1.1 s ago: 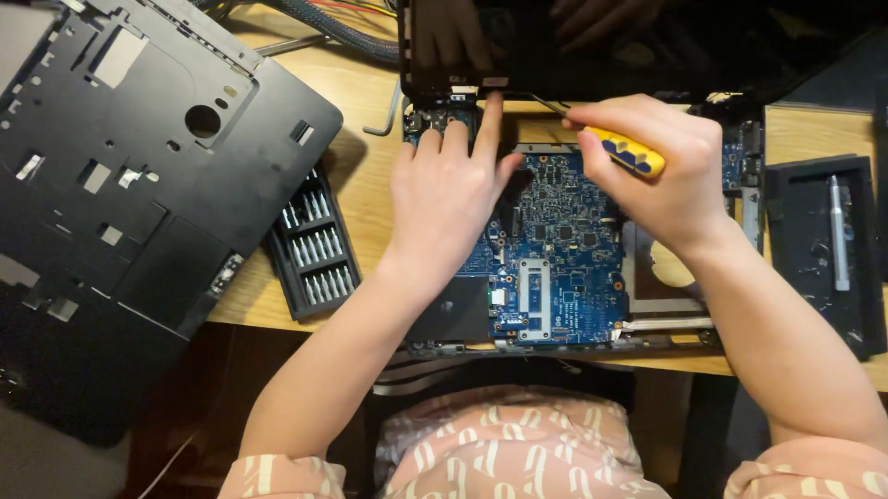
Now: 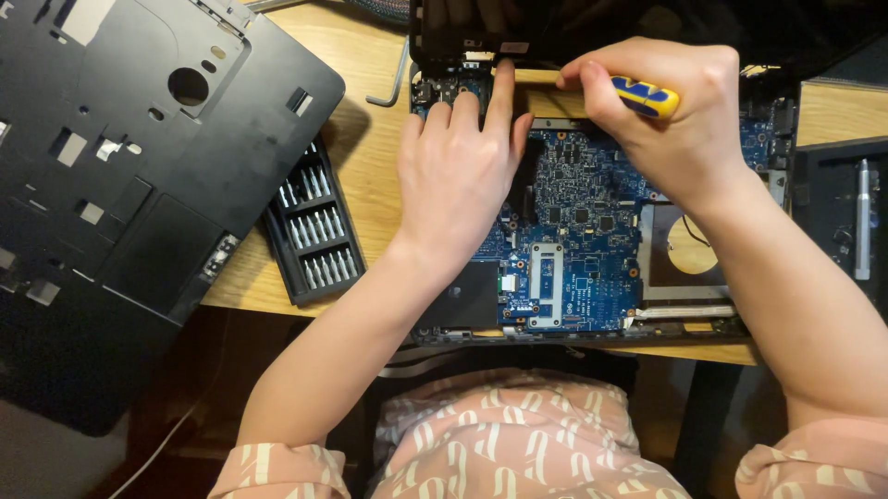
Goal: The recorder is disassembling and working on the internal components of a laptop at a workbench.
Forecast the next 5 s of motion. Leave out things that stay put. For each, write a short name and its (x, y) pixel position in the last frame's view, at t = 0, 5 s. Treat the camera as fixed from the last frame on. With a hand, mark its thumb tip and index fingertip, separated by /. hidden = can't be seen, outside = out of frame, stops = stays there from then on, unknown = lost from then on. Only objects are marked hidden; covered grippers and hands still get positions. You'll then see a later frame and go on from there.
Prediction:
yellow and blue screwdriver: (627, 91) (589, 97)
right hand: (590, 71)/(579, 69) (528, 70)/(519, 72)

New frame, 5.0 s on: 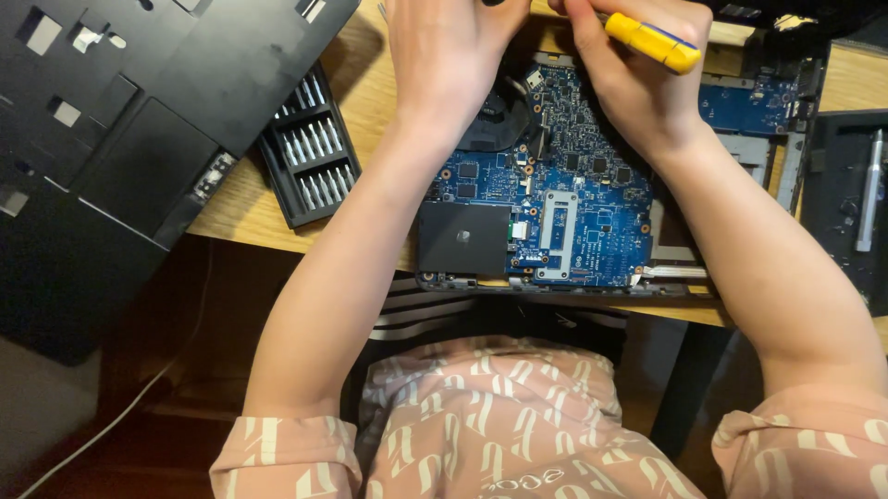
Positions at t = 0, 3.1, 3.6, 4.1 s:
yellow and blue screwdriver: (635, 35) (651, 80) (658, 54) (645, 57)
right hand: outside (614, 43)/(611, 28) (610, 21)/(598, 11) (602, 19)/(590, 15)

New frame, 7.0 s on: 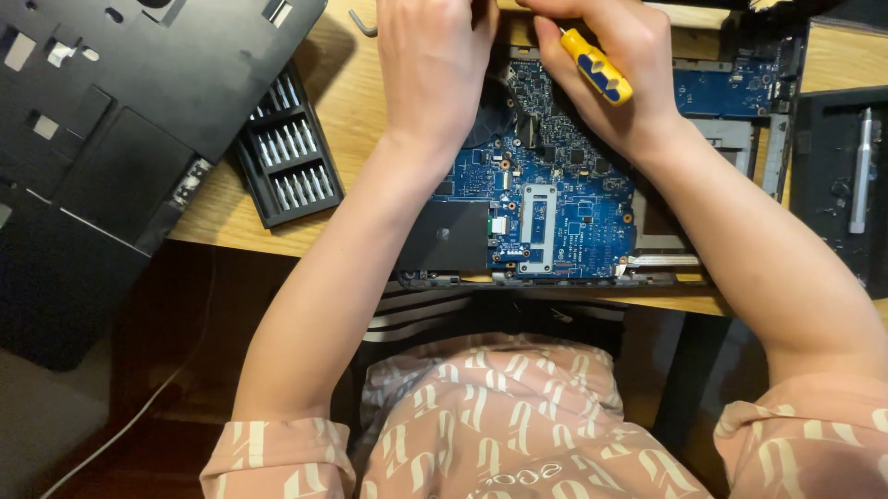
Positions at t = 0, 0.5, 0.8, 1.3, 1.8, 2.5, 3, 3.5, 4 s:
yellow and blue screwdriver: (587, 58) (583, 59) (589, 51) (588, 55) (572, 81) (690, 261) (724, 237) (667, 74) (625, 23)
right hand: (548, 23)/(539, 6) (548, 27)/(536, 12) (557, 19)/(545, 10) (549, 16)/(540, 6) (541, 53)/(533, 27) (616, 251)/(625, 214) (671, 202)/(700, 197) (676, 62)/(673, 53) (627, 37)/outside

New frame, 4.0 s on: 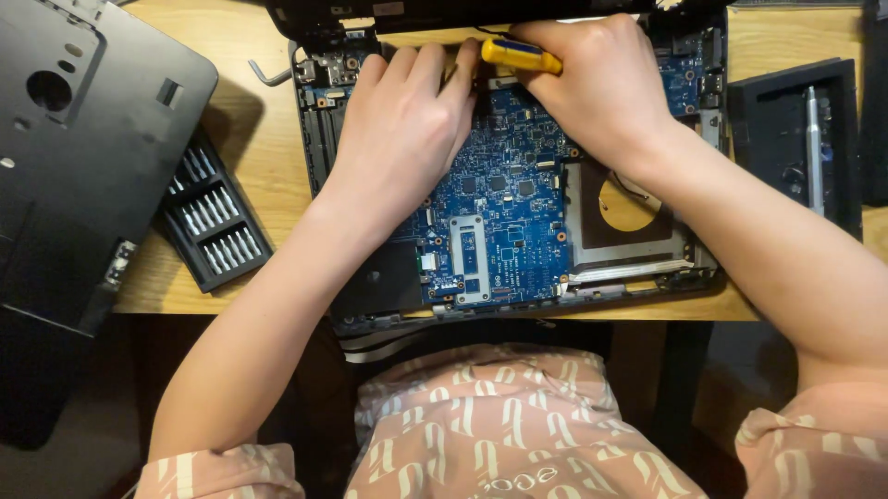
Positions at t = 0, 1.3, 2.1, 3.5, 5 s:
yellow and blue screwdriver: (531, 58) (536, 102) (546, 137) (543, 128) (535, 62)
thin black cable: (490, 30) (503, 45) (487, 46) hidden hidden
left hand: (463, 96)/(469, 34) (478, 54)/(479, 38) (461, 69)/(444, 54) (427, 100)/(468, 28) (448, 88)/(485, 21)
right hand: (537, 71)/(509, 37) (537, 67)/(543, 69) (547, 98)/(530, 70) (568, 124)/(515, 36) (537, 32)/(535, 31)

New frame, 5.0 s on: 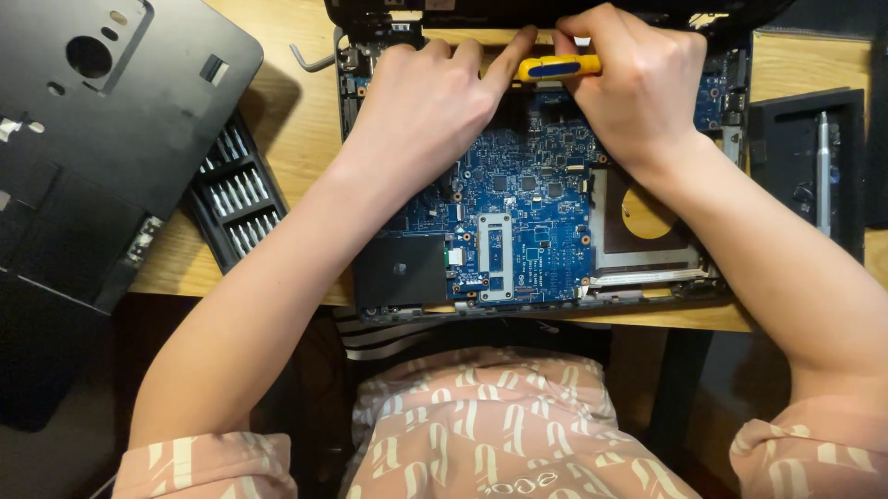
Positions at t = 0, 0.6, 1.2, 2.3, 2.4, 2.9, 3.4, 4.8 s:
yellow and blue screwdriver: (569, 67) (561, 64) (550, 79) (553, 81) (554, 104) (555, 108) (562, 107) (462, 197)
left hand: (476, 86)/(522, 20) (478, 82)/(518, 13) (486, 84)/(516, 15) (484, 80)/(520, 5) (489, 85)/(521, 5) (489, 89)/(517, 7) (488, 89)/(516, 12) (373, 112)/(387, 55)
right hand: (574, 36)/(573, 34) (579, 27)/(571, 32) (571, 34)/(569, 45) (570, 38)/(559, 29) (554, 49)/(552, 28) (554, 61)/(544, 24) (579, 75)/(550, 25) (480, 167)/(439, 152)

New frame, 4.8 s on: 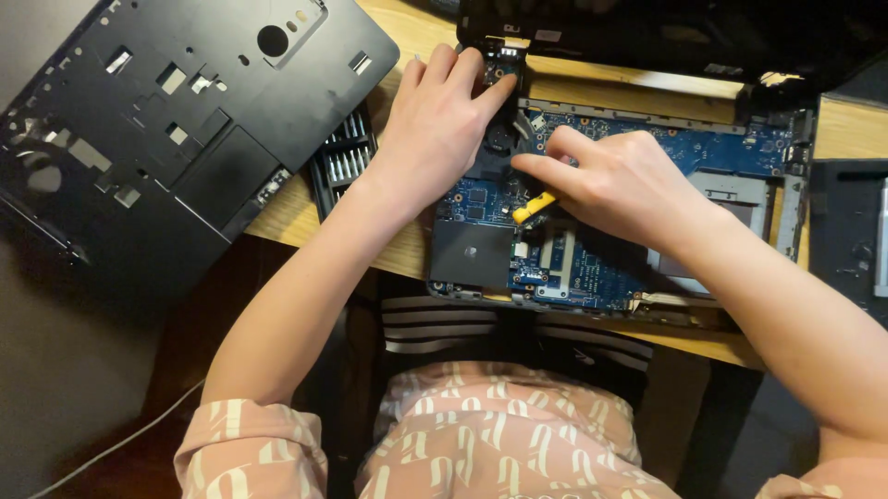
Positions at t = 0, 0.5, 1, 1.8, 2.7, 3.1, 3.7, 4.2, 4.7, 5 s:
yellow and blue screwdriver: (540, 204) (651, 92) (596, 64) (606, 69) (627, 50) (596, 43) (592, 27) (587, 23) (595, 22) (597, 24)
left hand: (480, 118)/(506, 73) (484, 122)/(521, 69) (502, 133)/(525, 66) (506, 134)/(524, 70) (516, 130)/(519, 64) (520, 129)/(522, 62) (510, 136)/(519, 65) (508, 135)/(515, 64) (508, 142)/(517, 74) (506, 140)/(510, 74)
right hand: (561, 181)/(529, 161) (607, 98)/(610, 87) (560, 78)/(561, 67) (571, 78)/(580, 58) (588, 52)/(594, 33) (561, 48)/(565, 29) (556, 33)/(564, 20) (548, 27)/(567, 20) (559, 32)/(567, 18) (560, 38)/(570, 27)

